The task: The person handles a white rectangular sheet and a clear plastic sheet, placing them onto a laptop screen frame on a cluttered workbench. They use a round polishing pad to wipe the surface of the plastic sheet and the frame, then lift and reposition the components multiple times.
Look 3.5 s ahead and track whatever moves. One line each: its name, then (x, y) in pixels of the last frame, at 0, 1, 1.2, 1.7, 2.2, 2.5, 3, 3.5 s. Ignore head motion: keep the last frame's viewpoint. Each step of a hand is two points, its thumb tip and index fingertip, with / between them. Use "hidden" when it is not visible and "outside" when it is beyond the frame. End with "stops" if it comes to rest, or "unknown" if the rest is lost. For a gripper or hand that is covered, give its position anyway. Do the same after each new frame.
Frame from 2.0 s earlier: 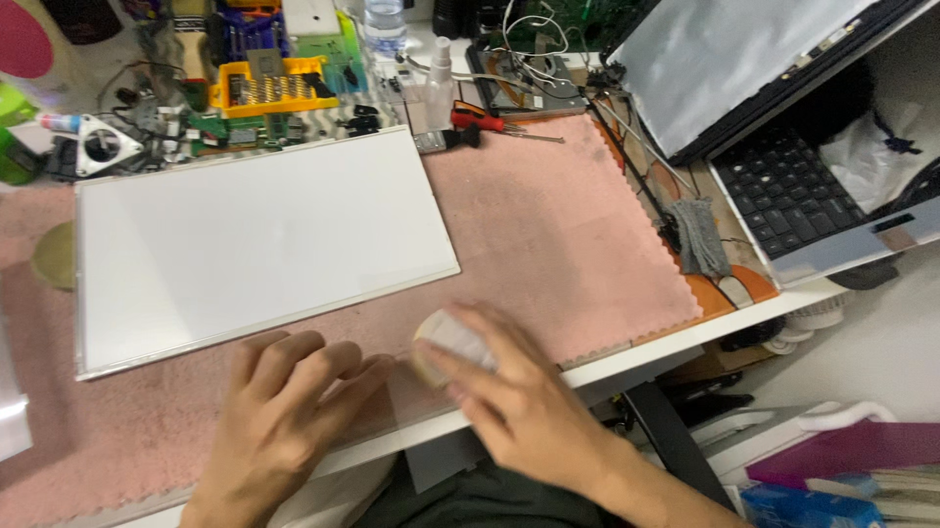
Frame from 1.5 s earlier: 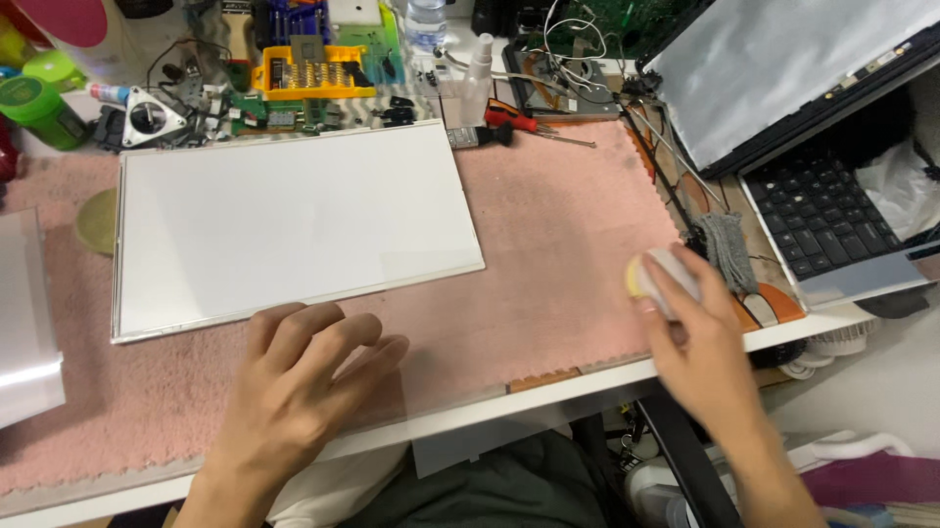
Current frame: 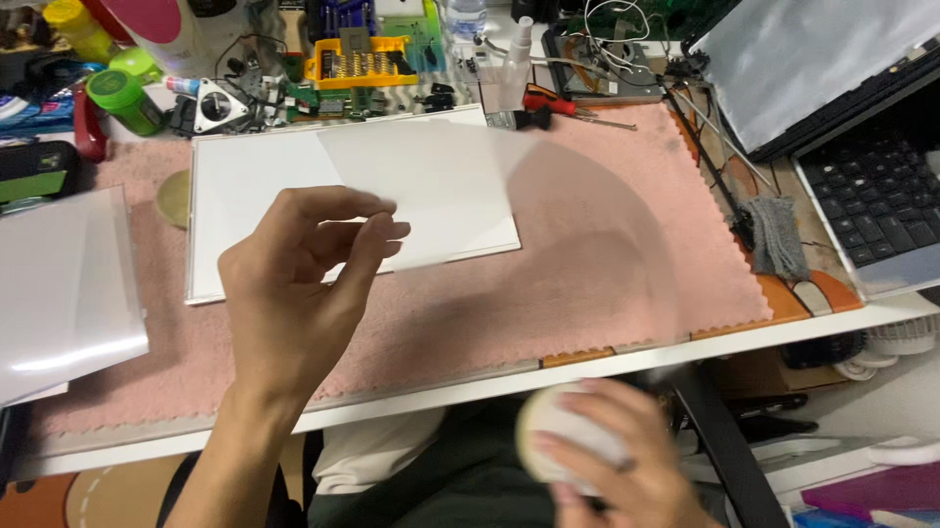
round white and yellow polishing pad: (570, 436) (708, 341) (735, 394) (694, 255) (694, 255) (694, 255) (694, 255) hidden
clear plastic sheet: (514, 249) (446, 139) (438, 143) (519, 181) (531, 239) (477, 197) (456, 241) (445, 256)
left hand: (388, 223)/(372, 210) (273, 194)/(254, 183) (207, 228)/(233, 183) (327, 249)/(313, 219) (327, 270)/(335, 241) (261, 262)/(268, 242) (231, 254)/(242, 249) (226, 266)/(270, 256)
right hand: (567, 474)/(547, 444) (682, 369)/(681, 323) (709, 420)/(716, 405) (733, 238)/(727, 207) (764, 219)/(735, 179) (694, 204)/(683, 176) (657, 211)/(660, 201) (601, 228)/(599, 219)

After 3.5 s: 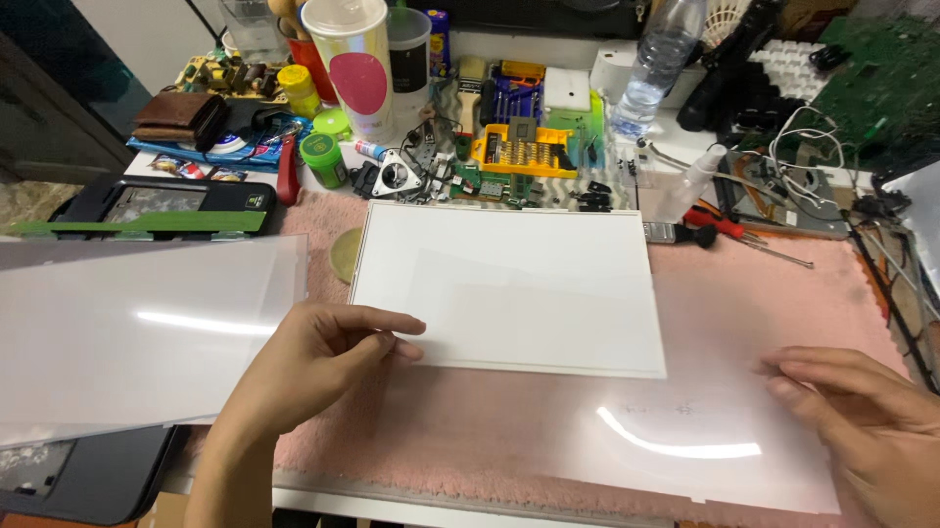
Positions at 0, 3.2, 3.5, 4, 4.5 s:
clear plastic sheet: (595, 374) (516, 289) (518, 289) (504, 283) (503, 286)
left hand: (388, 336)/(423, 331) (361, 286)/(344, 248) (366, 262)/(341, 232) (360, 252)/(351, 229) (360, 256)/(357, 236)

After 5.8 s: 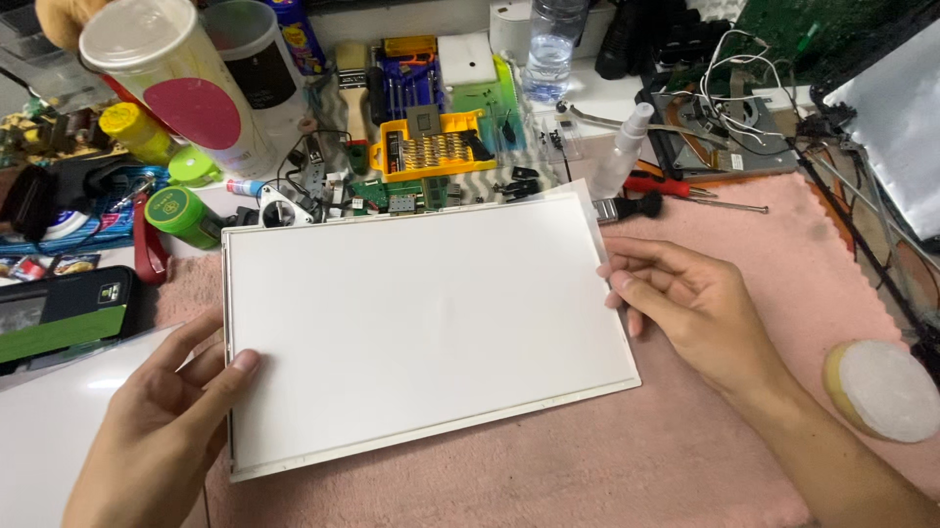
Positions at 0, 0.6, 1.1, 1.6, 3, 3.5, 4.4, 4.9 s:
clear plastic sheet: (426, 330) (472, 310) (413, 340) (451, 315) (394, 338) (399, 339) stops
white rectangular screen panel with frame: (426, 333) (465, 313) (392, 352) (439, 320) (395, 337) (401, 339) stops
left hand: (247, 358)/(249, 309) (242, 428)/(233, 313) (245, 434)/(228, 319) (247, 428)/(250, 329) (255, 423)/(227, 342) (255, 423)/(231, 341) (253, 423)/(239, 333) (255, 422)/(242, 331)
right hand: (620, 282)/(605, 248) (644, 258)/(639, 241) unknown

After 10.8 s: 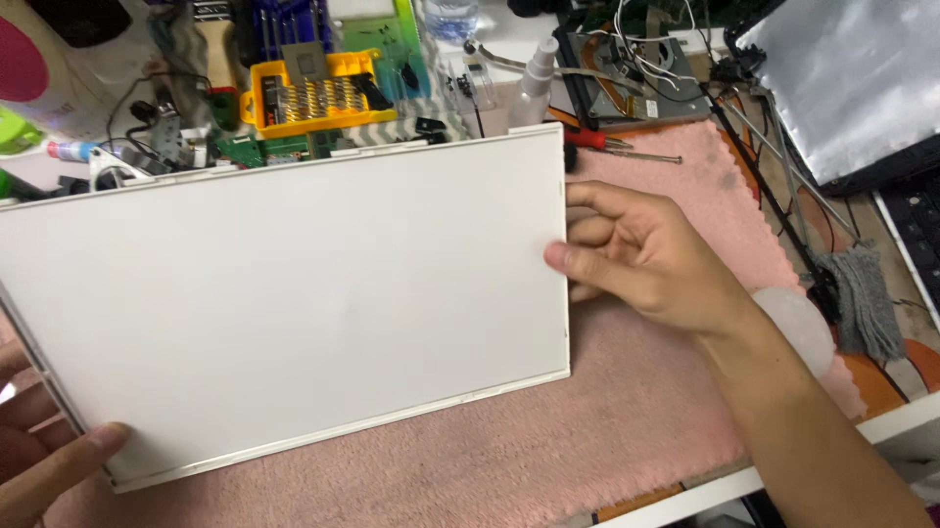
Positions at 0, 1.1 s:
clear plastic sheet: (301, 305) (408, 297)
white rectangular screen panel with frame: (301, 305) (408, 297)
left hand: (118, 439)/(77, 328) (123, 409)/(142, 326)
right hand: (553, 261)/(527, 203) (596, 277)/(574, 156)

